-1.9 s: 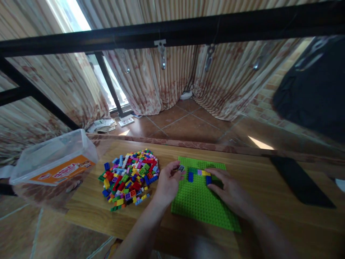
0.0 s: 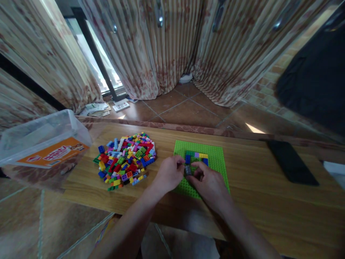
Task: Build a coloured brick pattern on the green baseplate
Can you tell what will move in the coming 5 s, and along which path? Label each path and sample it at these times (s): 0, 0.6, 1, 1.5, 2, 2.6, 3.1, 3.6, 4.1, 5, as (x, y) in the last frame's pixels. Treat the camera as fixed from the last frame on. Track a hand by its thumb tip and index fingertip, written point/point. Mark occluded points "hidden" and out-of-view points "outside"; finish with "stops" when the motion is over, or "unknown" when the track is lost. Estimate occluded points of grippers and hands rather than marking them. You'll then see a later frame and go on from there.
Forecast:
grey brick: (188, 170) (187, 167) (188, 168) (187, 168) (187, 165) (185, 165) (184, 165) (186, 167) (188, 168) hidden
second grey brick: hidden hidden hidden hidden (199, 167) (212, 158) (213, 156) hidden hidden hidden
left hand: (181, 167)/(187, 166) (184, 166)/(187, 166) (186, 166)/(187, 167) (186, 166)/(185, 170) (187, 164)/(186, 169) (188, 170)/(185, 170) (188, 169)/(184, 169) (188, 161)/(183, 169) (187, 162)/(184, 167) (187, 163)/(191, 156)
right hand: (189, 176)/(190, 168) (189, 173)/(190, 174) (189, 172)/(189, 174) (188, 172)/(190, 172) (199, 166)/(198, 169) (213, 158)/(210, 160) (215, 157)/(211, 159) (211, 160)/(208, 154) (211, 160)/(207, 156) (205, 160)/(203, 157)

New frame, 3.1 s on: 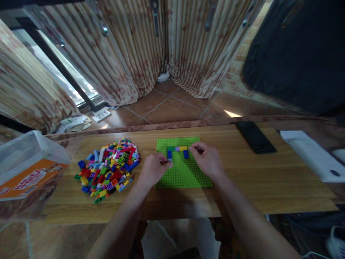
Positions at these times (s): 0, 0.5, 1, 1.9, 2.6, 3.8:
grey brick: (170, 161) (170, 163) (171, 164) hidden hidden (171, 168)
left hand: (171, 165)/(168, 166) (171, 157)/(167, 166) (171, 158)/(169, 164) (170, 160)/(173, 152) (184, 165)/(172, 153) (141, 160)/(144, 153)
right hand: (192, 148)/(190, 151) (191, 152)/(189, 147) (191, 151)/(189, 148) (186, 153)/(185, 150) stops

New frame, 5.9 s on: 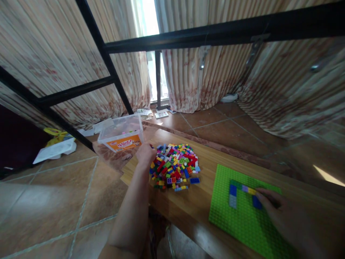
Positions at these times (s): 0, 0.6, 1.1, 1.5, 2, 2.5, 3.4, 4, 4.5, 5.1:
long blue brick: hidden (236, 184) (251, 198) (241, 204) (239, 205) (238, 205) (241, 206) (240, 209) stops
left hand: (152, 150)/(152, 147) (237, 187)/(235, 181) (251, 201)/(248, 195) (225, 185)/(229, 187) (233, 195)/(228, 187) (234, 198)/(228, 188) (238, 200)/(228, 189) (232, 205)/(231, 191) (232, 211)/(234, 177) (234, 212)/(244, 184)
right hand: (254, 192)/(253, 191) (264, 193)/(257, 187) (254, 205)/(247, 199) (249, 211)/(241, 207) (245, 209)/(238, 206) (243, 208)/(238, 207) (276, 200)/(268, 199) (271, 197)/(264, 197) (258, 195)/(250, 186) (257, 197)/(250, 190)

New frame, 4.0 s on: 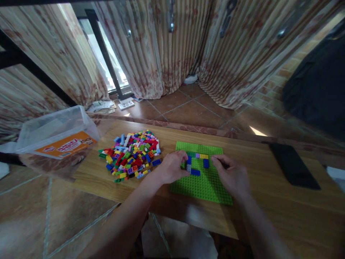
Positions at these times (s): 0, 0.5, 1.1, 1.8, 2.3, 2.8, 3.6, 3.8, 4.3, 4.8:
yellow brick: hidden hidden hidden hidden hidden hidden (193, 157) (196, 159) (185, 150) (178, 141)
small blue brick: hidden hidden hidden hidden hidden hidden (199, 159) (201, 160) (215, 155) (184, 165)
left hand: (188, 174)/(187, 163) (189, 179)/(189, 151) (190, 179)/(196, 154) (187, 171)/(187, 149) (112, 155)/(103, 158) (104, 154)/(100, 152) (198, 161)/(196, 157) (202, 164)/(200, 161) (187, 150)/(185, 148) (178, 142)/(177, 139)
right hand: (213, 158)/(211, 160) (206, 160)/(202, 154) (206, 161)/(202, 157) (204, 162)/(202, 160) (204, 161)/(202, 160) (203, 161)/(202, 160) (198, 163)/(195, 159) (201, 162)/(198, 161) (216, 157)/(211, 155) (185, 166)/(182, 165)

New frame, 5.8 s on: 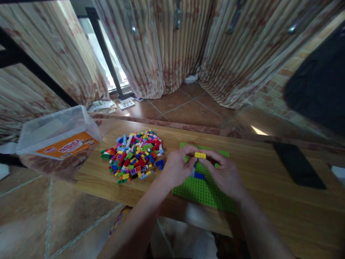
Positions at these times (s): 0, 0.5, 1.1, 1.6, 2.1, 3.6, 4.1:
yellow brick: (200, 155) (213, 173) (207, 177) (208, 177) (206, 177) hidden hidden
left hand: (195, 159)/(201, 156) (202, 168)/(210, 163) (199, 170)/(202, 166) (205, 177)/(202, 171) (204, 176)/(202, 174) (224, 207)/(222, 190) (215, 200)/(219, 187)
right hand: (201, 159)/(197, 154) (216, 175)/(212, 174) (211, 180)/(209, 179) (210, 179)/(208, 181) (209, 179)/(206, 180) (180, 168)/(178, 170) (180, 167)/(179, 168)

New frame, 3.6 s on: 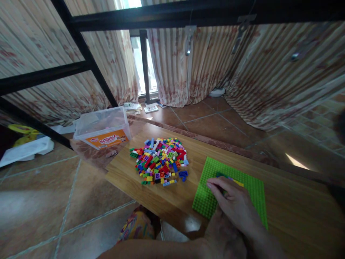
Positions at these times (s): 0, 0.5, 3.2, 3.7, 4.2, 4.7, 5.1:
second grey brick: hidden hidden (228, 177) (245, 200) stops
left hand: (253, 245)/(251, 223) (241, 232)/(247, 217) unknown
right hand: (209, 184)/(204, 186) (206, 182)/(204, 183) (227, 179)/(227, 173) (245, 202)/(245, 199) (241, 199)/(243, 200) (243, 200)/(245, 198) (244, 202)/(244, 200)

